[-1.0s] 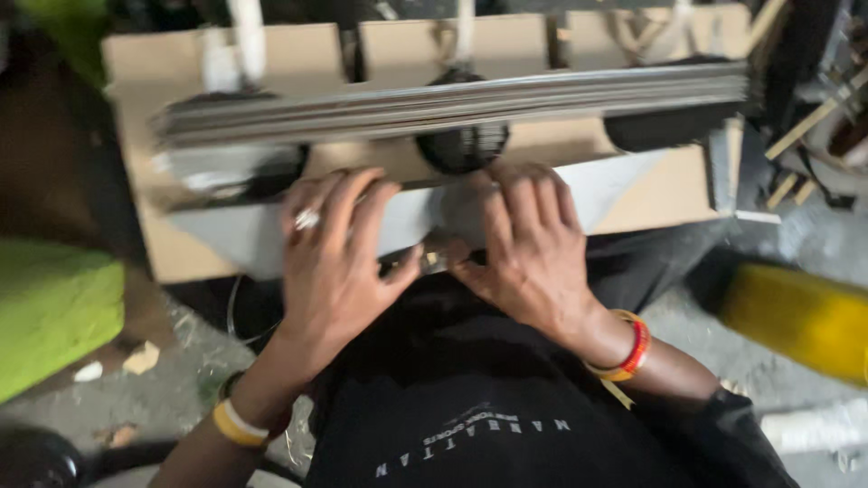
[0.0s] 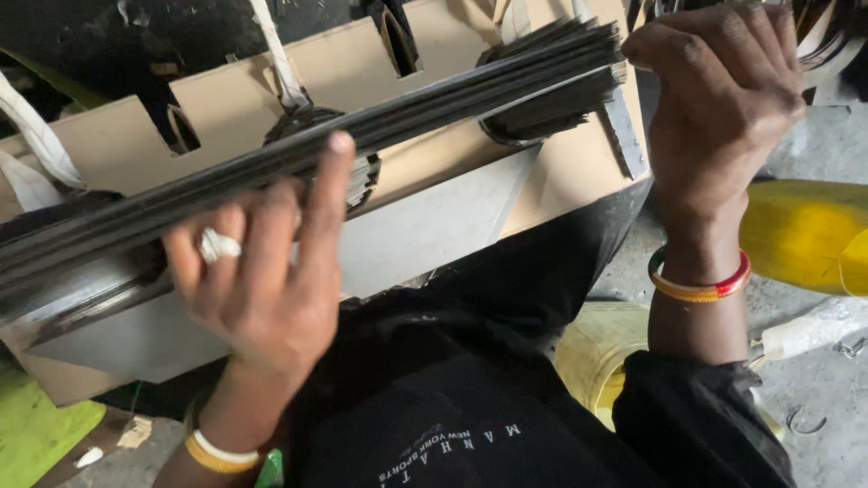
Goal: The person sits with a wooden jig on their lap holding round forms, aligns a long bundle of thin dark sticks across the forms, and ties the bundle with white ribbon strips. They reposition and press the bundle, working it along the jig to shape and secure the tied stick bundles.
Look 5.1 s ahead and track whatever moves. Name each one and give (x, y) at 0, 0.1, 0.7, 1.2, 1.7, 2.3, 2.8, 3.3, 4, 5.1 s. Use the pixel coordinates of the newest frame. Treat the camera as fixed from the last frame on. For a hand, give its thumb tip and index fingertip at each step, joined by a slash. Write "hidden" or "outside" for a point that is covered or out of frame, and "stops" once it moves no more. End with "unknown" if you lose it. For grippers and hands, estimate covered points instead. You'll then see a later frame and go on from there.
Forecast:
thin grey notched metal sheet: (355, 176) (367, 190) (326, 165) (317, 165) (312, 163) (310, 164) hidden hidden hidden hidden
thin grey notched metal sheet: (347, 251) (347, 251) (347, 251) (347, 251) (347, 251) (347, 251) (339, 238) (364, 248) (277, 194) (327, 170)
left hand: (313, 182)/(341, 142) (328, 195)/(350, 158) (289, 172)/(286, 162) (265, 174)/(258, 170) (192, 204)/(199, 214) (202, 209)/(203, 226) (318, 302)/(253, 240) (303, 289)/(273, 260) outside (12, 286)/(20, 302)
right hand: (665, 58)/(638, 57) (667, 60)/(641, 56) (636, 78)/(625, 50) (627, 77)/(618, 86) (588, 70)/(586, 86) (566, 70)/(570, 85) (353, 288)/(333, 213) (357, 280)/(353, 235) (364, 200)/(376, 188) (369, 123)/(368, 137)

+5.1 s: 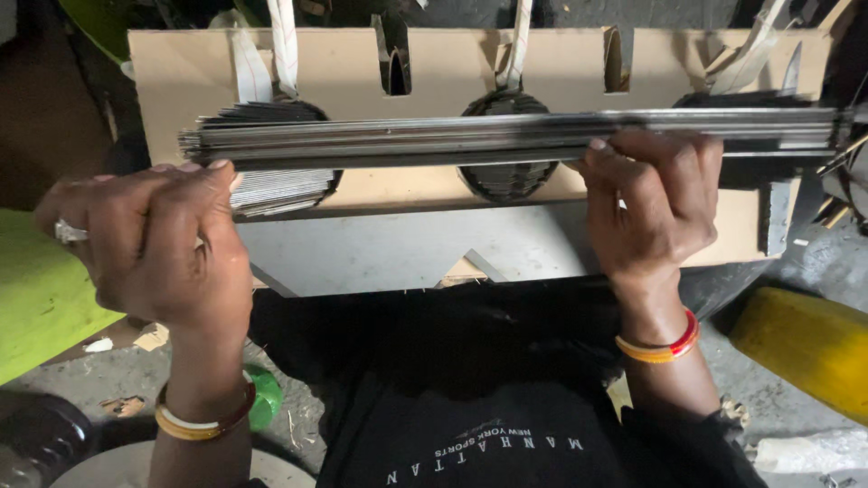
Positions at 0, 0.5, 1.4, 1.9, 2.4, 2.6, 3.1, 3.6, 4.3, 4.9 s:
thin grey notched metal sheet: (472, 230) (472, 230) (472, 230) (470, 233) (481, 267) (497, 249) (582, 170) (570, 169) (512, 158) (505, 157)
left hand: (218, 175)/(224, 193) (246, 169)/(253, 175) (425, 256)/(410, 199) (447, 278)/(428, 208) (412, 275)/(425, 254) (438, 258)/(459, 236) (533, 171)/(578, 152) (547, 178)/(579, 159) (468, 157)/(475, 156) (413, 156)/(414, 170)
right hand: (589, 137)/(596, 151) (622, 157)/(601, 148) (530, 251)/(554, 197) (486, 276)/(522, 211) (563, 266)/(576, 234) (765, 232)/(716, 231) outside/(855, 165) (841, 182)/(851, 155) (806, 170)/(801, 165) (757, 148)/(766, 162)

